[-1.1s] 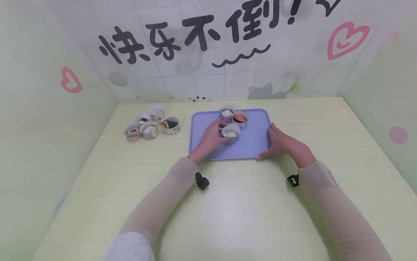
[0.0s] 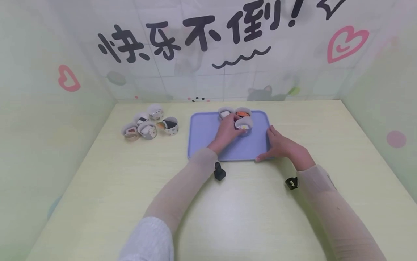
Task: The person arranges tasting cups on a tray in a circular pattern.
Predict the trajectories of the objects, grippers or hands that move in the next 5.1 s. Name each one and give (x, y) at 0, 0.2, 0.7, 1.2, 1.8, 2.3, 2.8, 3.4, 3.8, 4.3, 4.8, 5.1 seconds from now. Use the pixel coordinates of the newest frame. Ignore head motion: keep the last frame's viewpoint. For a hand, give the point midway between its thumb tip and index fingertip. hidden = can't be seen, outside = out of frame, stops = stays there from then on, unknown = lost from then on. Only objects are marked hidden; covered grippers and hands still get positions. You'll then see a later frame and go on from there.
paper cup with red-centered square sushi: (130, 132) (130, 132) (130, 132) (130, 132) (130, 132) (130, 132) (130, 132) (130, 132) (130, 131) (128, 132) (124, 127) (123, 125)
left hand: (237, 125) (237, 126) (235, 127) (219, 119) (186, 114) (155, 113) (122, 116) (117, 127) (122, 131) (122, 131) (117, 126) (117, 124)

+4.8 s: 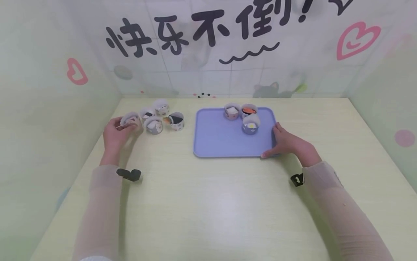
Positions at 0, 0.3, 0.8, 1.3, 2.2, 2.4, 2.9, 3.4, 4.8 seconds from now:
paper cup with red-centered square sushi: (131, 121) (131, 120) (138, 117) (152, 116) (193, 122) (203, 125) (226, 131) (241, 137) (249, 137)
left hand: (124, 121) (123, 119) (131, 117) (145, 115) (186, 122) (196, 123) (218, 129) (233, 136) (242, 136)

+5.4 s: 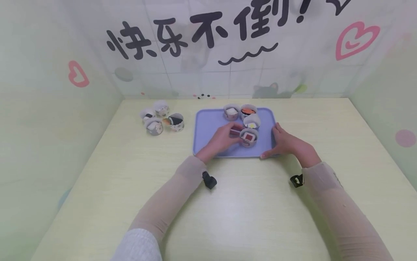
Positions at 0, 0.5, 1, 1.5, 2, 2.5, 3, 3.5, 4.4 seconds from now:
left hand: (236, 134) (228, 128) (207, 119) (170, 114) (142, 119) (143, 126) (146, 126) (147, 127) (150, 124)

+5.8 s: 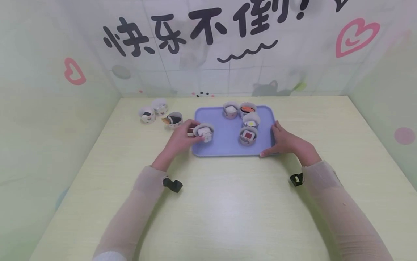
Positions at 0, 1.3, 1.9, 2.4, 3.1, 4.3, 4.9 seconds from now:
paper cup with white square sushi: (204, 133) (237, 143) stops
left hand: (196, 132) (230, 141) (224, 136) (204, 120) (175, 105) (166, 119) (167, 119)

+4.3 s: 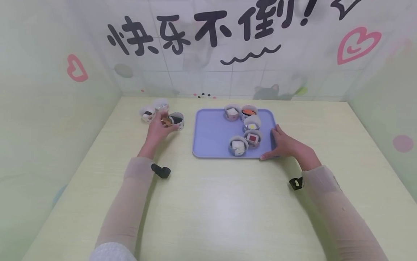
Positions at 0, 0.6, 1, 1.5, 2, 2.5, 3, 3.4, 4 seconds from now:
paper cup with seaweed hand roll: (176, 121) (178, 122) (180, 121) (186, 121) (194, 125) (204, 128) (212, 132) (218, 137) (221, 140)
left hand: (167, 119) (168, 119) (170, 118) (176, 118) (185, 121) (195, 124) (203, 130) (209, 134) (212, 138)

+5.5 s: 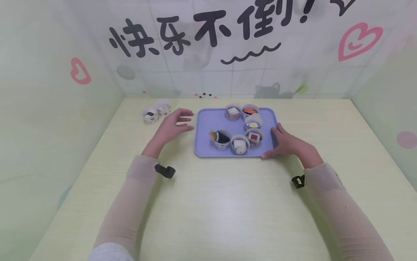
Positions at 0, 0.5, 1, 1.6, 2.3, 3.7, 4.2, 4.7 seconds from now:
left hand: (187, 120) (174, 112) (161, 111) (148, 109) (141, 110) (140, 114) stops

